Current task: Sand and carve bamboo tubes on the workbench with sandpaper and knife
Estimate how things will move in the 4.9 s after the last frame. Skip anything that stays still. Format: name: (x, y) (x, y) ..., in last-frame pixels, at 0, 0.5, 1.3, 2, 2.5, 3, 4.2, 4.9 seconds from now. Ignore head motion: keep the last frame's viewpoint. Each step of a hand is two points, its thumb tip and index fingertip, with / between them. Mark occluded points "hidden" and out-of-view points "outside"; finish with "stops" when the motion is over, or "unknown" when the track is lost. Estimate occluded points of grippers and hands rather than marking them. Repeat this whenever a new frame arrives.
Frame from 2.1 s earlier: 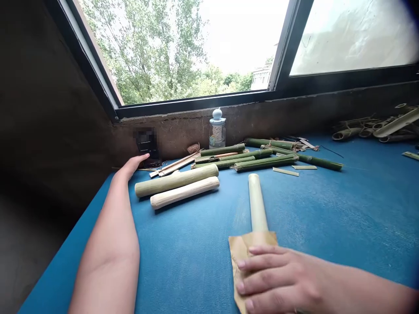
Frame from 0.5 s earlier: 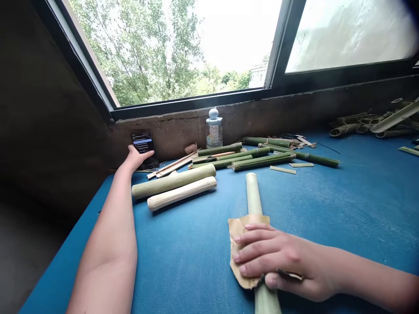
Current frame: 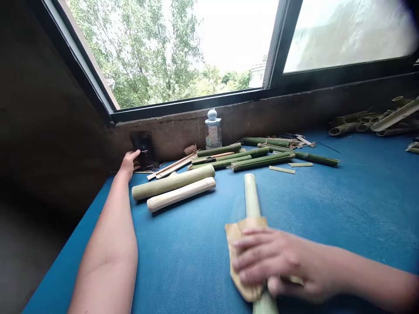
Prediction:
pale green scraped bamboo tube: (256, 235) (264, 239) (262, 238) (268, 241) (273, 245) (273, 252) (263, 267) (269, 266)
tan sandpaper sheet: (247, 253) (249, 186) (250, 205) (254, 194) (259, 194) (265, 201) (259, 260) (264, 220)
right hand: (262, 264)/(239, 258) (254, 216)/(237, 210) (259, 226)/(242, 223) (258, 206)/(243, 204) (261, 207)/(244, 208) (265, 216)/(245, 214) (274, 287)/(243, 274) (272, 238)/(251, 232)

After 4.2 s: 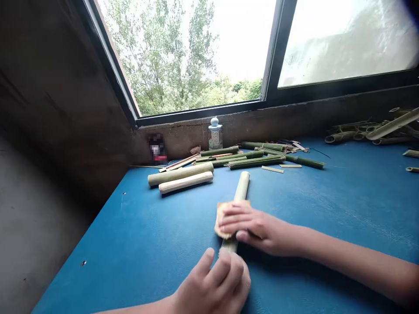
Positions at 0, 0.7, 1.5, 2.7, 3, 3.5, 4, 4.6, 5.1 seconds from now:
pale green scraped bamboo tube: (234, 222) (239, 225) (224, 207) (240, 245) (240, 237) (240, 235) (237, 228) stops
tan sandpaper sheet: (231, 218) (241, 197) (252, 181) (232, 219) (228, 236) (230, 229) (228, 232) (236, 208) (232, 222)
left hand: (239, 277)/(242, 264) (237, 276)/(244, 259) (208, 221)/(194, 223) unknown
right hand: (237, 233)/(220, 227) (244, 208)/(232, 207) (248, 186)/(239, 187) (240, 232)/(227, 230) (237, 247)/(222, 245) (242, 240)/(225, 240) (242, 246)/(225, 242) (244, 226)/(230, 224) (246, 222)/(235, 226)

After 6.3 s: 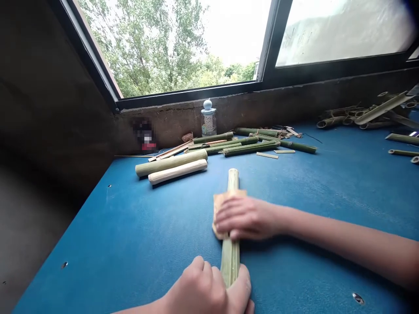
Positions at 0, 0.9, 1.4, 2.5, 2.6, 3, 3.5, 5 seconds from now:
pale green scraped bamboo tube: (231, 231) (230, 229) (234, 227) (146, 191) (131, 185) (185, 206) (205, 225) (236, 175)
tan sandpaper sheet: (228, 212) (225, 198) (236, 175) (248, 162) (247, 162) (248, 161) (233, 187) (247, 161)
right hand: (231, 232)/(219, 228) (236, 218)/(220, 213) (237, 191)/(225, 190) (248, 169)/(240, 167) (248, 170)/(240, 168) (250, 170)/(239, 167) (234, 200)/(219, 194) (243, 171)/(231, 167)

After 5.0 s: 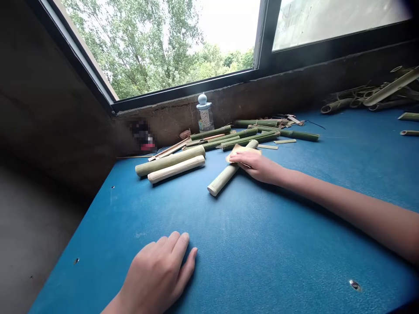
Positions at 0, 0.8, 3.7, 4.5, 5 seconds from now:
pale green scraped bamboo tube: (232, 169) (235, 178) (217, 228) (200, 211) (157, 172)
tan sandpaper sheet: (242, 154) (249, 153) (228, 171) (260, 194) (231, 160)
left hand: (193, 250)/(189, 241) (193, 260)/(197, 247) (196, 289)/(214, 271) (158, 217)/(159, 221) (49, 184)/(62, 199)
right hand: (239, 165)/(227, 161) (244, 163)/(233, 160) (232, 176)/(221, 173) (261, 193)/(241, 193) (227, 170)/(227, 166)

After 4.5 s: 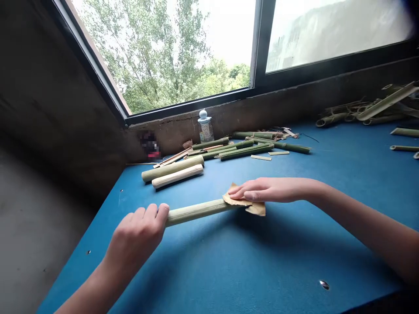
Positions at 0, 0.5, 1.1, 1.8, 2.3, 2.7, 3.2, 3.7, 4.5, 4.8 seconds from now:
pale green scraped bamboo tube: (193, 212) (159, 179) (166, 173) (170, 175) (175, 179) (186, 179) (183, 187) (188, 171) (165, 171) (180, 179)
tan sandpaper sheet: (244, 200) (220, 171) (218, 163) (219, 178) (210, 176) (230, 182) (216, 182) (231, 157) (209, 171) (222, 179)
left hand: (158, 215)/(160, 219) (92, 184)/(97, 194) (112, 194)/(112, 196) (148, 174)/(148, 173) (155, 187)/(156, 189) (167, 178)/(172, 176) (164, 202)/(164, 201) (168, 177)/(170, 172) (145, 178)/(146, 175) (164, 183)/(169, 182)
right hand: (243, 199)/(229, 199) (217, 179)/(217, 176) (214, 164)/(217, 164) (216, 190)/(217, 186) (213, 182)/(213, 179) (225, 195)/(232, 193) (212, 188)/(218, 183) (225, 156)/(234, 165) (214, 182)/(205, 166) (218, 189)/(216, 180)

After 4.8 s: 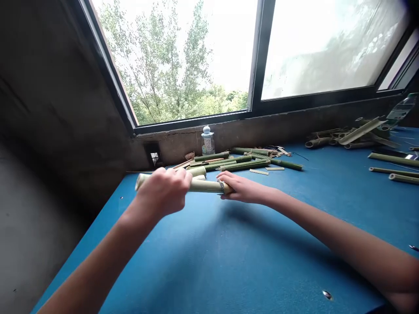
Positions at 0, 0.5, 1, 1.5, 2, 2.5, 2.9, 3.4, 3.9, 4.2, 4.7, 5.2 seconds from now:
pale green scraped bamboo tube: (189, 185) (195, 189) (196, 198) (198, 186) (205, 185) (190, 195) (200, 186) (209, 192) (209, 189) (207, 192) (213, 203) (215, 203)
tan sandpaper sheet: (227, 188) (228, 186) (229, 186) (236, 182) (249, 190) (224, 188) (241, 184) (242, 178) (241, 174) (236, 177) (220, 194) hidden
left hand: (176, 187)/(180, 187) (180, 195)/(180, 196) (194, 215)/(180, 215) (178, 192)/(178, 190) (187, 185)/(189, 185) (170, 211)/(160, 210) (185, 187)/(183, 184) (202, 204)/(192, 204) (203, 202)/(190, 205) (205, 197)/(195, 208) (209, 197)/(211, 198) (153, 162)/(150, 163)
right hand: (223, 197)/(221, 189) (228, 186)/(228, 188) (230, 181)/(231, 186) (238, 185)/(237, 185) (245, 197)/(247, 194) (226, 187)/(227, 188) (236, 194)/(239, 189) (241, 185)/(240, 182) (239, 177)/(242, 176) (232, 183)/(230, 176) (215, 195)/(207, 193) (213, 198)/(207, 198)

